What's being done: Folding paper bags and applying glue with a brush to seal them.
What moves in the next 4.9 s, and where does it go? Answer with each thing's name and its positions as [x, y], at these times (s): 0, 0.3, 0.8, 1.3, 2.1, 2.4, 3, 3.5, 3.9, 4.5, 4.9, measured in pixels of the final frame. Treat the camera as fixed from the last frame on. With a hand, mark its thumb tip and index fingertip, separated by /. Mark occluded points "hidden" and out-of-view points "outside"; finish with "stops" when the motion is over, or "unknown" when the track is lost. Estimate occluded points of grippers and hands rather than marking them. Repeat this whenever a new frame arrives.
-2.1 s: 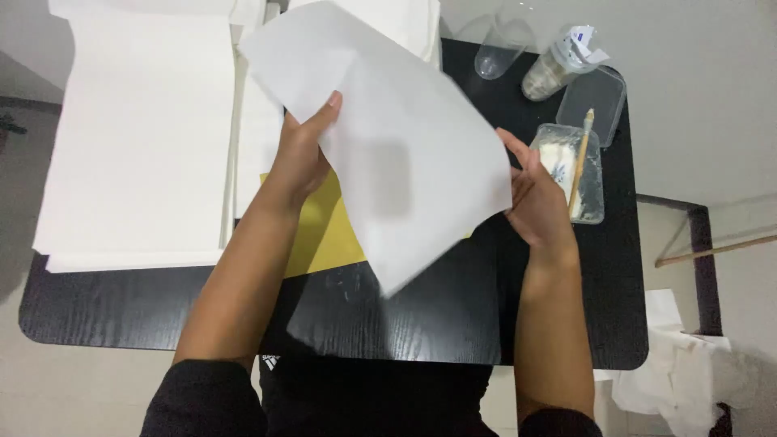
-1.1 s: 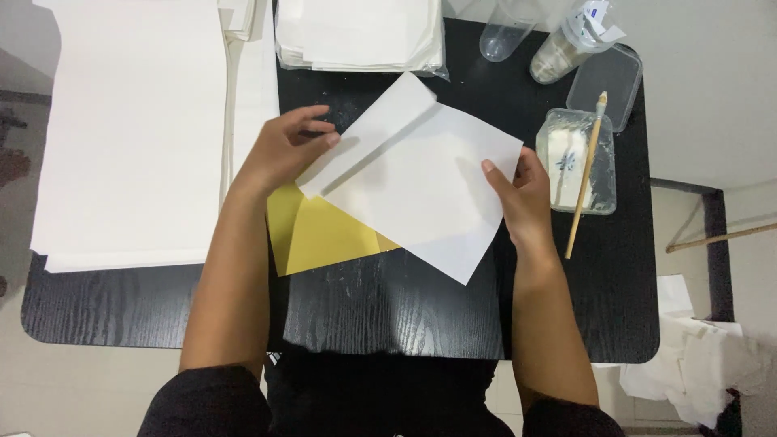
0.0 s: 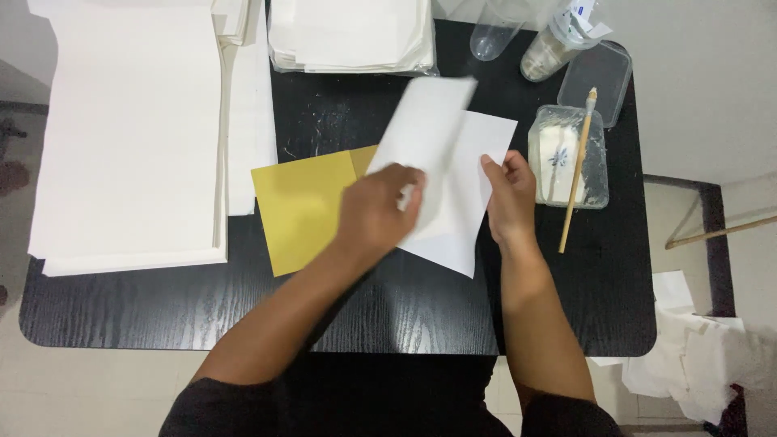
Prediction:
white paper sheet: [431, 176] [438, 173] [582, 150] [653, 193] [437, 163] [406, 170] [416, 187] [422, 197] [400, 154] stops
yellow cardboard template: [338, 200] [338, 200] [338, 200] [413, 216] [295, 225] [271, 234] [295, 231] [338, 222] [365, 228] [417, 197] [418, 198]
left hand: [417, 189]/[419, 179] [465, 214]/[469, 202] [439, 144]/[442, 130] [450, 148]/[451, 144] [234, 70]/[236, 74] [219, 84]/[224, 87] [247, 80]/[255, 85] [285, 80]/[289, 86] [334, 91]/[337, 95] [370, 91]/[371, 98] [377, 105]/[368, 110]
right hand: [490, 159]/[490, 161] [480, 154]/[485, 150] [621, 161]/[644, 168] [689, 204]/[710, 200] [466, 126]/[480, 113] [456, 104]/[455, 122] [472, 129]/[484, 114] [429, 166]/[430, 133] [444, 154]/[449, 123] [459, 139]/[460, 117] [464, 138]/[465, 118]

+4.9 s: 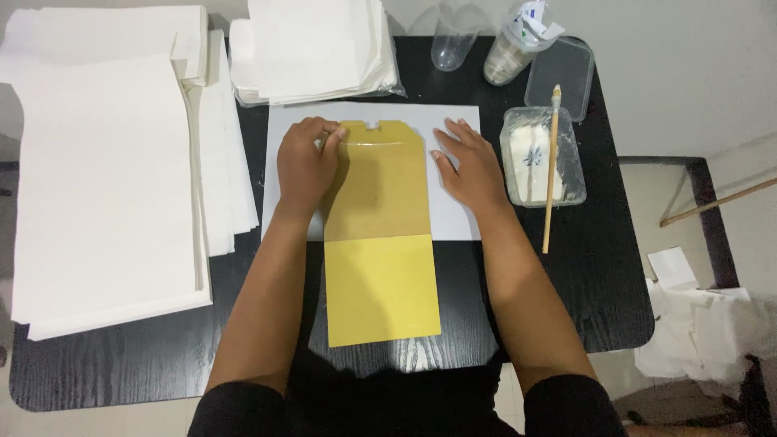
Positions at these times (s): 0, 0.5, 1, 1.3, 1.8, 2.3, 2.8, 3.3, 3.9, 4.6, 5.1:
yellow cardboard template: [379, 228] [384, 232] [389, 237] [390, 237] [390, 237] [403, 232] [401, 236] stops
left hand: [344, 130]/[335, 136] [346, 136]/[340, 143] [349, 146]/[346, 147] [351, 145]/[342, 148] [351, 145]/[343, 150] [354, 143]/[347, 148] [360, 142]/[352, 148] [357, 144]/[350, 150] [361, 145]/[355, 149] [371, 159]/[359, 135] [405, 194]/[397, 152]
right hand: [435, 151]/[435, 130] [429, 152]/[429, 128] [436, 151]/[431, 128] [438, 150]/[431, 130] [437, 151]/[430, 130] [441, 152]/[429, 132] [445, 153]/[430, 137] [444, 158]/[431, 143] [446, 158]/[433, 146] [446, 158]/[434, 147] [475, 139]/[475, 123]

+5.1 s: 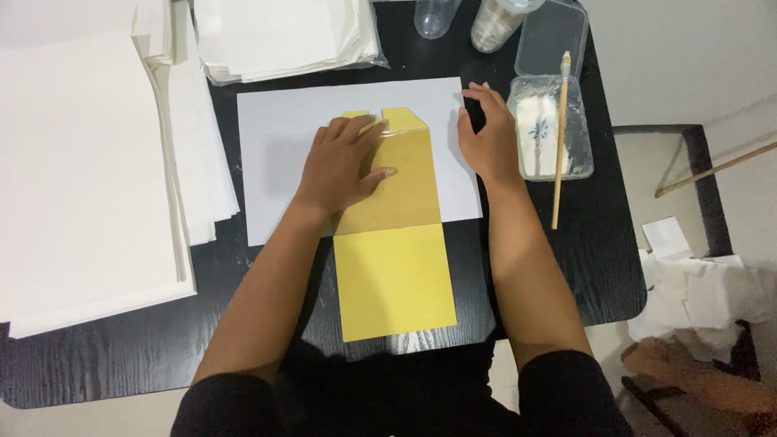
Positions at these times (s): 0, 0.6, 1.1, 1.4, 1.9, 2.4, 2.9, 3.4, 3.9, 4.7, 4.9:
white paper sheet: [357, 159] [353, 156] [353, 158] [332, 160] [320, 161] [321, 160] [328, 160] [334, 157] stops
left hand: [391, 171]/[382, 127] [392, 171]/[380, 127] [390, 171]/[380, 126] [387, 171]/[379, 127] [380, 169]/[389, 122] [398, 182]/[391, 140] [398, 182]/[393, 139] [432, 173]/[442, 145] [436, 140]/[433, 95] [411, 221]/[414, 188] [411, 219]/[415, 188]
right hand: [463, 109]/[463, 92] [441, 114]/[458, 88] [464, 144]/[471, 141] [423, 146]/[431, 150] [392, 160]/[400, 168] [434, 186]/[425, 168] [433, 212]/[440, 185] [434, 212]/[429, 193] [439, 213]/[431, 194] [409, 141]/[412, 111] [403, 115]/[410, 89]

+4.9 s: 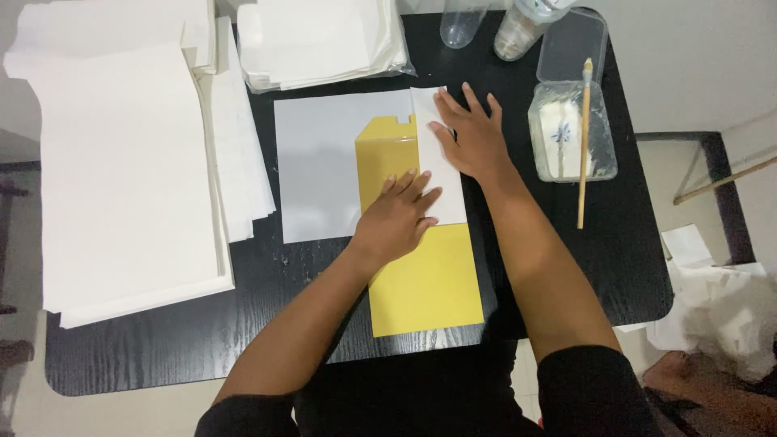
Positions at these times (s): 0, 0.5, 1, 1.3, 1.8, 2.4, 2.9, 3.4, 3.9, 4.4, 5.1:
white paper sheet: [369, 161] [366, 164] [368, 162] [367, 162] [376, 160] [379, 160] [406, 159] stops
left hand: [438, 221]/[441, 191] [437, 224]/[430, 188] [354, 164]/[346, 147] [328, 171]/[284, 136] [319, 147]/[284, 133] [343, 148]/[320, 145] [395, 141]/[397, 154] [424, 158]/[417, 174] [421, 203]/[417, 158] [424, 195]/[408, 145] [435, 197]/[417, 148]
right hand: [431, 121]/[437, 97] [422, 148]/[428, 113] [413, 160]/[418, 128] [410, 161]/[419, 128] [409, 161]/[419, 128] [411, 162]/[420, 129] [415, 160]/[420, 129] [425, 164]/[421, 130] [437, 151]/[442, 123] [428, 157]/[440, 127] [428, 168]/[435, 136]

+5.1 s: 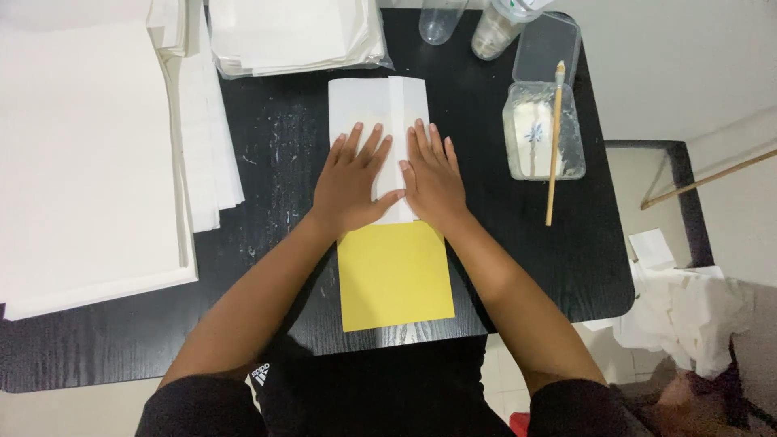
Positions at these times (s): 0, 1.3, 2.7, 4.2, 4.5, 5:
white paper sheet: [382, 151] [400, 164] [399, 165] [403, 157] stops
yellow cardboard template: [392, 246] [408, 250] [416, 234] stops
left hand: [407, 190]/[391, 141] [407, 192]/[403, 150] [413, 149]/[421, 110] [403, 209]/[366, 139] [399, 167]/[358, 110] [415, 226]/[380, 175]
right hand: [402, 161]/[410, 130] [414, 169]/[415, 139] [406, 166]/[412, 130] [402, 160]/[411, 126] [407, 159]/[413, 125] [436, 151]/[422, 135]

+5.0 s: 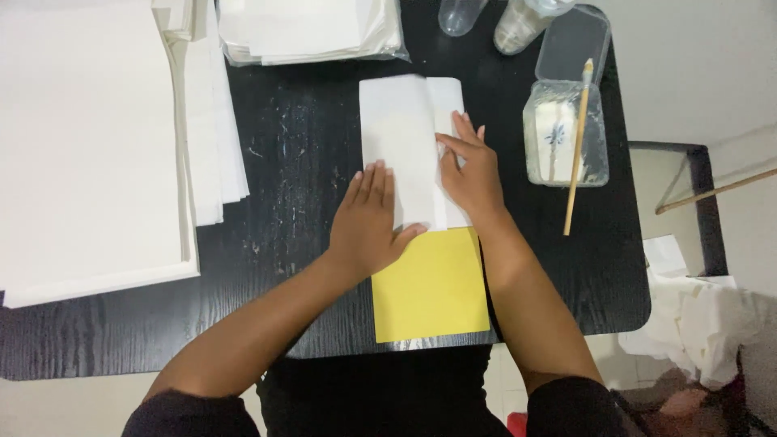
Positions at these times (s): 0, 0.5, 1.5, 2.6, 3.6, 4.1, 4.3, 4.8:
white paper sheet: [416, 153] [413, 153] [377, 161] [367, 158] stops
clear plastic tub of glue: [566, 134] [566, 134] [566, 134] [566, 134] [566, 134] [539, 138] [533, 139] [543, 136]
wooden glue brush: [578, 147] [578, 147] [578, 147] [578, 147] [578, 147] [555, 151] [549, 153] [562, 144]
left hand: [424, 230]/[390, 174] [422, 183]/[367, 126] [299, 206]/[294, 165] [469, 123]/[473, 113] [470, 166]/[467, 110] [466, 166]/[470, 111] [463, 167]/[468, 112] [514, 204]/[524, 173]
right hand: [450, 151]/[436, 133] [409, 181]/[414, 134] [413, 175]/[413, 132] [412, 179]/[414, 158] [648, 162]/[636, 155] [585, 146]/[583, 127] [572, 161]/[566, 132] [553, 158]/[559, 139]

